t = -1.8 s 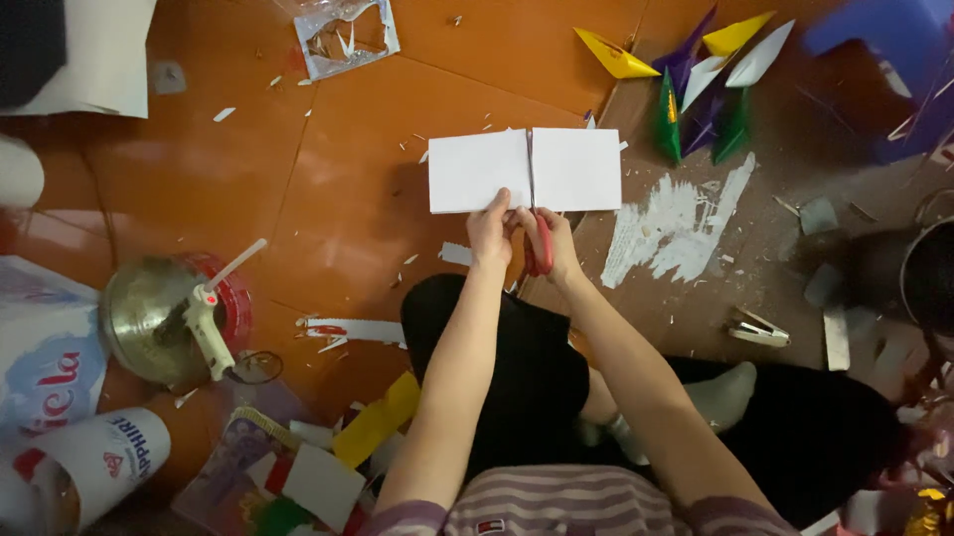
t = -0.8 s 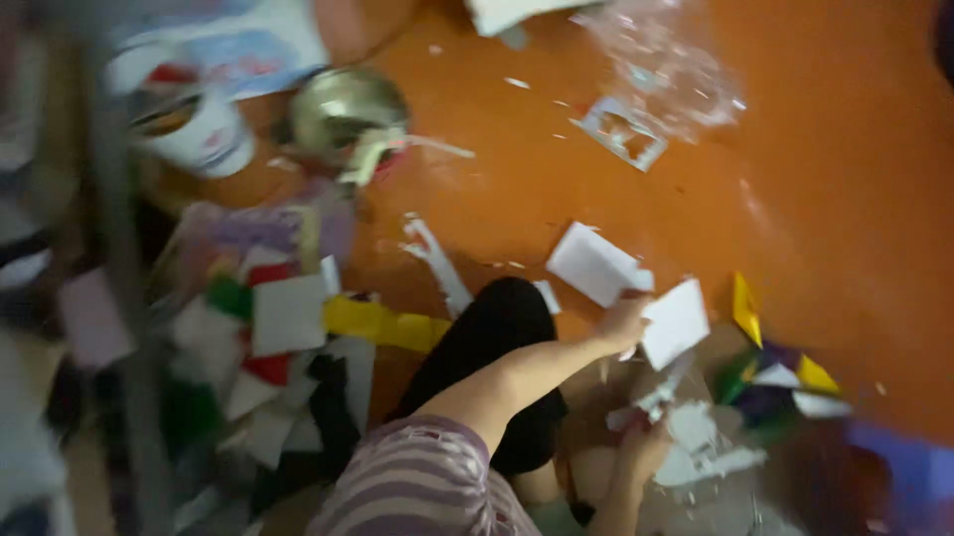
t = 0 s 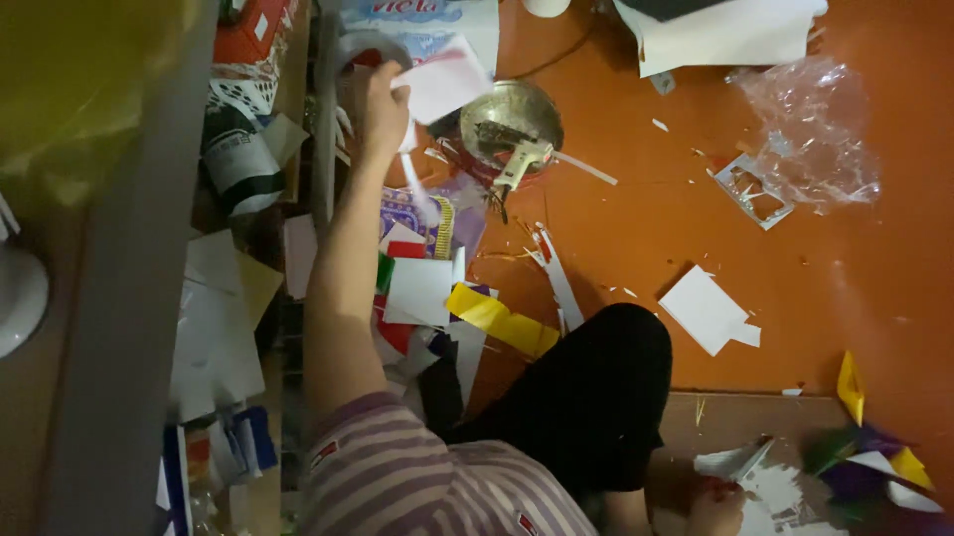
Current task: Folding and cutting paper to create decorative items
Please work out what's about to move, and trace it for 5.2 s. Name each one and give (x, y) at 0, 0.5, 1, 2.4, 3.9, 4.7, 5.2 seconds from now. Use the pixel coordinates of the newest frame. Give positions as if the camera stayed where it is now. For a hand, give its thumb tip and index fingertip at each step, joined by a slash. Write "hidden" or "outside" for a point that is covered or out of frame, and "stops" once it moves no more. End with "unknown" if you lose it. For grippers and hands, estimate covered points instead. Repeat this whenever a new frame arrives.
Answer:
red-handled scissors: (733, 479) hidden hidden (727, 501) stops
red and white folding paper: (702, 310) (702, 310) (702, 310) (749, 304) (731, 474) (758, 466) (732, 454)
small folded white paper: (443, 82) (382, 43) hidden hidden hidden hidden hidden
left hand: (400, 84)/(399, 66) (344, 31)/(351, 19) (358, 74)/(365, 78) (757, 320)/(736, 299) (771, 439)/(777, 446) (724, 429)/(681, 427) (709, 459)/(682, 436)

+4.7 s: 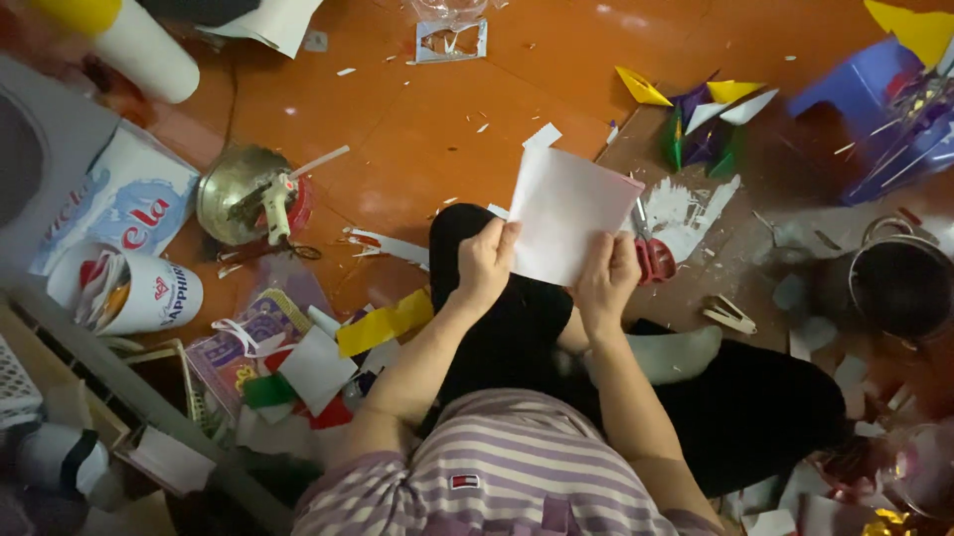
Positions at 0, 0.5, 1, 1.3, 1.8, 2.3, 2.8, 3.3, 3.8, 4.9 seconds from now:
red-handled scissors: (648, 246) (648, 246) (648, 246) (648, 246) (640, 228) (579, 265) (556, 270) (551, 266) (543, 257) (549, 253)
red and white folding paper: (571, 216) (562, 225) (556, 205) (543, 173) (515, 106) (521, 99) (521, 121) (513, 118) (519, 115) (525, 158)
left hand: (518, 223)/(505, 251) (547, 248)/(524, 252) (540, 231)/(518, 242) (529, 197)/(504, 219) (513, 136)/(494, 142) (516, 140)/(495, 135) (512, 163)/(491, 150) (501, 161)/(485, 145) (498, 156)/(480, 143) (520, 127)/(501, 138)
right hand: (615, 234)/(602, 250) (599, 219)/(593, 232) (633, 186)/(606, 207) (567, 220)/(568, 239) (631, 268)/(644, 232) (568, 280)/(553, 257) (536, 290)/(527, 256) (529, 283)/(524, 255) (523, 273)/(525, 262) (523, 274)/(561, 244)

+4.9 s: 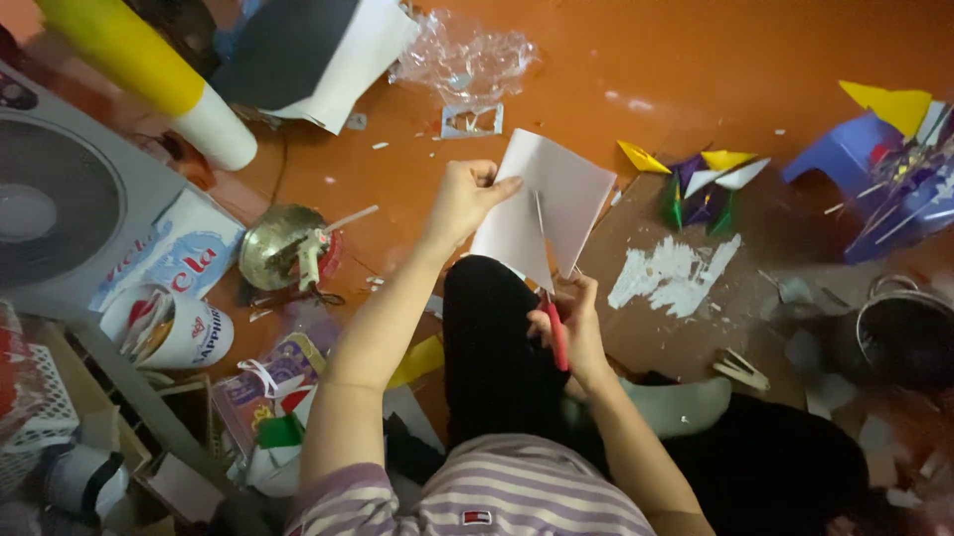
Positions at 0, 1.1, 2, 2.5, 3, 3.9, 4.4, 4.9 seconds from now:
red-handled scissors: (549, 295) (585, 259) (562, 229) (613, 258) (653, 297) stops
red and white folding paper: (525, 208) (561, 249) (544, 242) (526, 224) (557, 266) (540, 302) (570, 271) (581, 267)
white triangular paper offcut: hidden (595, 218) (547, 218) stops
left hand: (521, 182)/(505, 192) (572, 225)/(561, 228) (553, 205)/(552, 208) (511, 185)/(512, 192) (567, 219)/(569, 220) (534, 266)/(532, 278) (561, 235)/(562, 244) (575, 244)/(566, 254)
right hand: (524, 313)/(560, 287) (571, 276)/(567, 273) (549, 242)/(548, 249) (606, 275)/(612, 273) (569, 287)/(580, 288) (572, 303)/(577, 313) (656, 287)/(655, 277) (576, 278)/(590, 273)

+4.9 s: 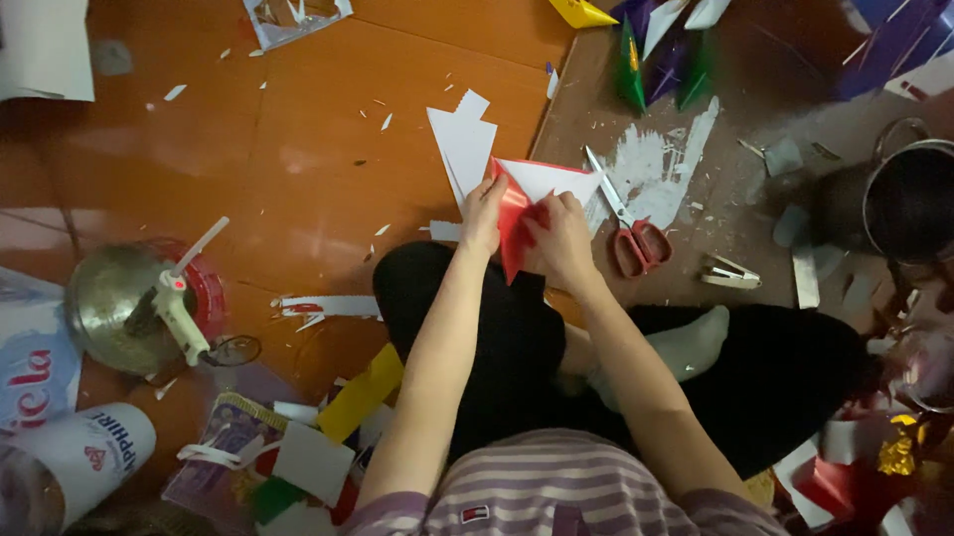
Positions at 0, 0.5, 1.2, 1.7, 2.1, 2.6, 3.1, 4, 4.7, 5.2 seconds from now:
red and white folding paper: (525, 201) (521, 190) (537, 202) (491, 235) (432, 231) (529, 397) (545, 394) (489, 343) (446, 338) (435, 335)
small red and white paper scrap: hidden hidden hidden (582, 308) outside hidden hidden hidden hidden hidden
left hand: (510, 173)/(500, 178) (502, 164)/(503, 167) (520, 200)/(524, 207) (479, 220)/(474, 255) (385, 199)/(377, 237) (525, 336)/(517, 353) (530, 351)/(547, 330) (509, 413)/(481, 336) (448, 352)/(424, 382) (454, 344)/(425, 370)
right hand: (524, 223)/(539, 211) (529, 216)/(541, 211) (546, 240)/(552, 206) (610, 347)/(581, 332) outside (565, 351)/(589, 318) (566, 368)/(575, 355) (601, 320)/(601, 317) (546, 318)/(552, 299) (539, 315)/(551, 311)

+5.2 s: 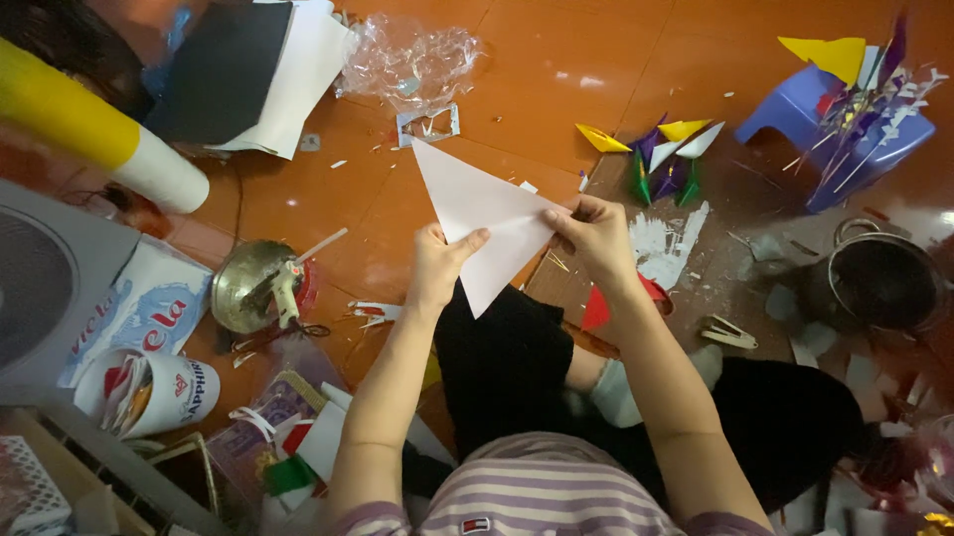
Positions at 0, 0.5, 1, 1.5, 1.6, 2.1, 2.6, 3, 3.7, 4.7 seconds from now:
red and white folding paper: (483, 220) (484, 224) (495, 278) (496, 292) (496, 292) (496, 300) (504, 303) (517, 296) (538, 253) (503, 303)
left hand: (492, 232)/(472, 246) (491, 236)/(464, 257) (485, 258)/(491, 249) (459, 277)/(488, 275) (455, 279)/(488, 275) (515, 262)/(524, 252) (519, 260)/(525, 260) (521, 250)/(531, 251) (500, 256)/(506, 253) (482, 314)/(500, 300)
right hand: (546, 216)/(554, 219) (545, 217)/(553, 222) (560, 244)/(565, 240) (570, 252)/(564, 256) (568, 252)/(562, 255) (560, 249)/(539, 259) (559, 243)/(539, 241) (535, 232)/(542, 244) (561, 205)/(567, 207) (568, 269)/(568, 271)

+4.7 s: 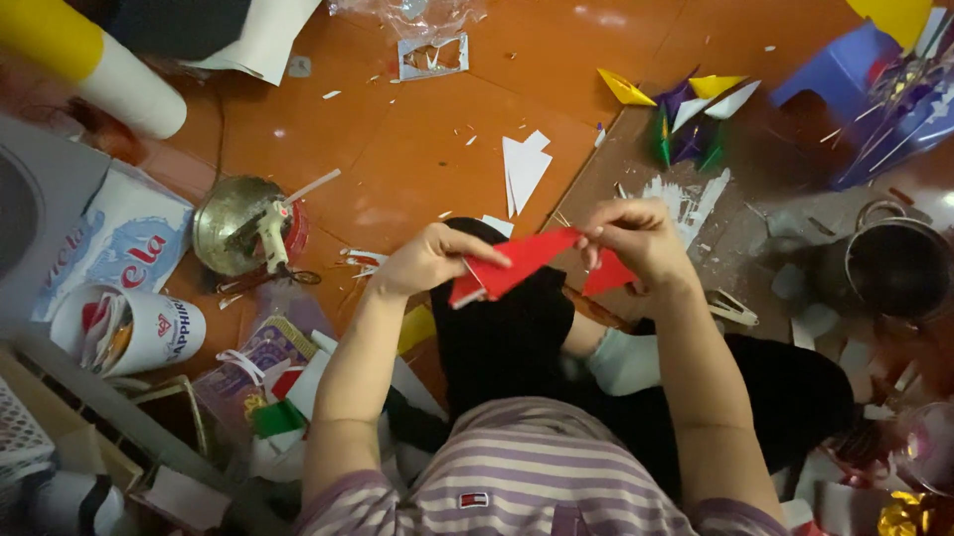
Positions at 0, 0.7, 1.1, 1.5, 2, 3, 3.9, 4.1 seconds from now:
red and white folding paper: (511, 264) (524, 264) (526, 266) (523, 256) (569, 219) (543, 169) (528, 169) (540, 167)
left hand: (488, 274)/(508, 261) (550, 256)/(541, 266) (557, 249)/(541, 266) (544, 237)/(532, 260) (511, 257)/(521, 260) (548, 175)/(543, 167) (520, 182)/(521, 167) (530, 180)/(531, 167)
right hand: (584, 232)/(585, 234) (556, 231)/(553, 202) (558, 208)/(563, 212) (565, 176)/(542, 190) (601, 163)/(603, 177) (567, 207)/(574, 210) (554, 230)/(550, 237) (539, 192)/(547, 187)

